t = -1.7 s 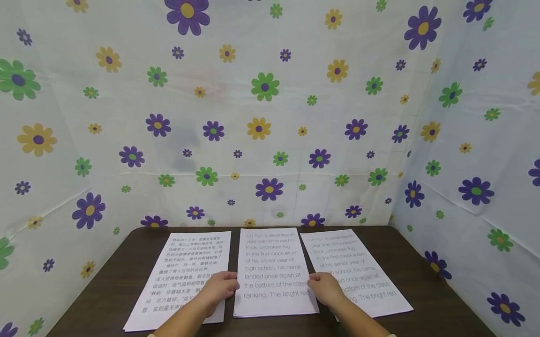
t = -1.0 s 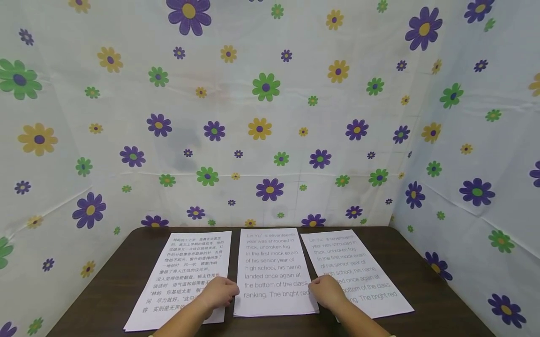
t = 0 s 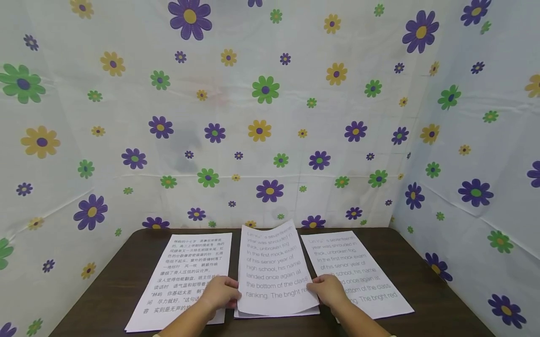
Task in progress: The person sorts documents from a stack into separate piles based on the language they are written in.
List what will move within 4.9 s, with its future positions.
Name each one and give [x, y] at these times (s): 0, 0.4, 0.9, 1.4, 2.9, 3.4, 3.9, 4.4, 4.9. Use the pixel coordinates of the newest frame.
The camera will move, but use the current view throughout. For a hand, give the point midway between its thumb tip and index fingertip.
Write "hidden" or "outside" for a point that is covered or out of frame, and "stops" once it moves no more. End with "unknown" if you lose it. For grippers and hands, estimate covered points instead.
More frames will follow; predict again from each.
white sheet with English text: [273, 267] [268, 264] [242, 260] [210, 266] [185, 270] [243, 260] [334, 255] [351, 272] [351, 273]
left hand: [239, 295] [228, 293] [198, 292] [160, 303] [132, 306] [203, 296] [304, 287] [332, 301] [334, 301]
right hand: [310, 290] [303, 289] [278, 288] [246, 294] [221, 296] [284, 288] [378, 282] [403, 288] [404, 290]

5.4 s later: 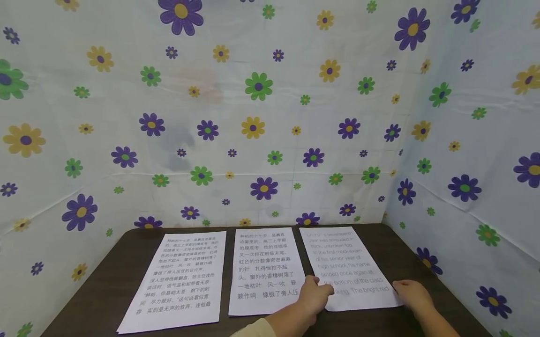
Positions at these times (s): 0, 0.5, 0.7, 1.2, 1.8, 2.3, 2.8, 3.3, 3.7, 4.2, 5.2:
white sheet with Chinese text: [267, 269] [267, 269] [267, 269] [267, 269] [267, 269] [266, 271] [266, 271] [266, 270] [260, 263] [242, 262] [194, 269]
left hand: [328, 289] [323, 287] [300, 279] [241, 279] [229, 286] [230, 288] [232, 287] [232, 288] [223, 288] [203, 288] [140, 302]
right hand: [401, 288] [397, 282] [381, 273] [332, 272] [310, 286] [309, 291] [306, 285] [304, 288] [298, 287] [281, 286] [228, 295]

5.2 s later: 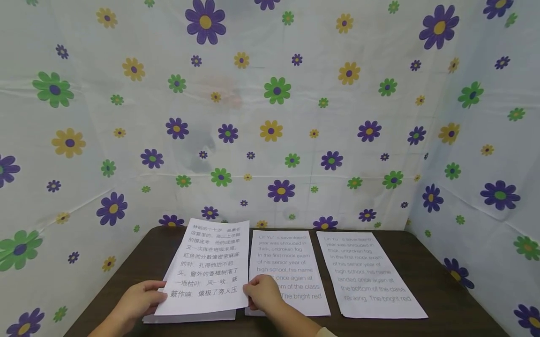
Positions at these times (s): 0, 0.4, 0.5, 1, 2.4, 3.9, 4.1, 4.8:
white sheet with Chinese text: [211, 266] [199, 270] [198, 270] [201, 271] stops
left hand: [162, 295] [149, 300] [148, 300] [149, 300] [149, 302] [239, 285] [246, 288] [249, 292]
right hand: [243, 294] [230, 298] [229, 299] [229, 301] [229, 308] [279, 292] [289, 293] [323, 294]

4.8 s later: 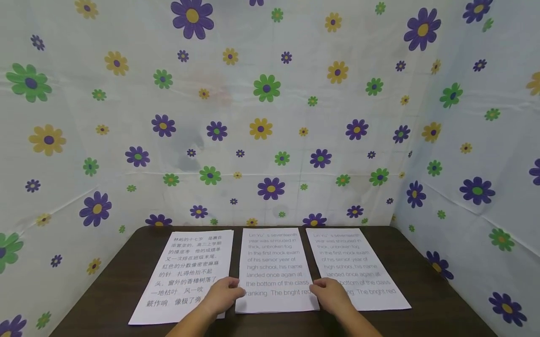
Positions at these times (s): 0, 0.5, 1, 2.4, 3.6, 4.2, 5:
white sheet with English text: [274, 269] [274, 268] [273, 269] [300, 248] [352, 256] [354, 261] [351, 266]
left hand: [240, 291] [239, 291] [239, 290] [266, 279] [324, 286] [330, 289] [330, 294]
right hand: [313, 290] [312, 294] [313, 292] [344, 279] [402, 285] stops

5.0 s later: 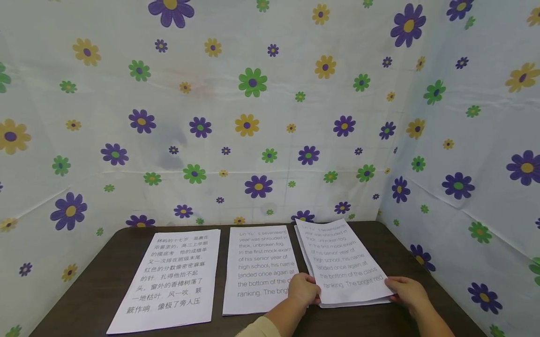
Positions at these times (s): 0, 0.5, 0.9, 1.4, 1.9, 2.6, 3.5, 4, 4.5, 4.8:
left hand: [319, 292] [319, 293] [317, 288] [315, 286] [290, 275] [232, 269] [225, 282] [226, 282] [229, 279] [228, 284]
right hand: [389, 283] [391, 285] [393, 286] [389, 277] [362, 263] [317, 264] [302, 278] [300, 278] stops

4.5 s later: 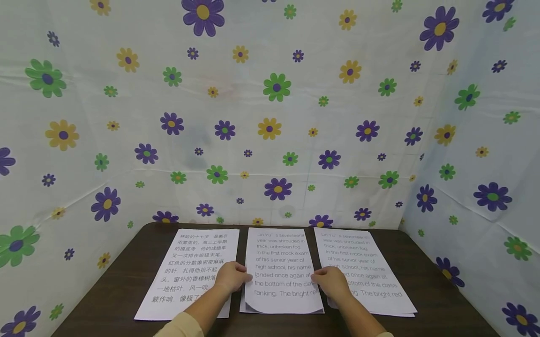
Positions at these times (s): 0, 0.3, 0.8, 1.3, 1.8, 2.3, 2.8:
white sheet with English text: [280, 269] [281, 267] [279, 268] [278, 265] [278, 263] [282, 256] [298, 252]
left hand: [247, 278] [246, 282] [243, 283] [242, 277] [241, 276] [246, 273] [261, 270]
right hand: [315, 279] [315, 283] [315, 282] [313, 278] [313, 276] [320, 270] [336, 266]

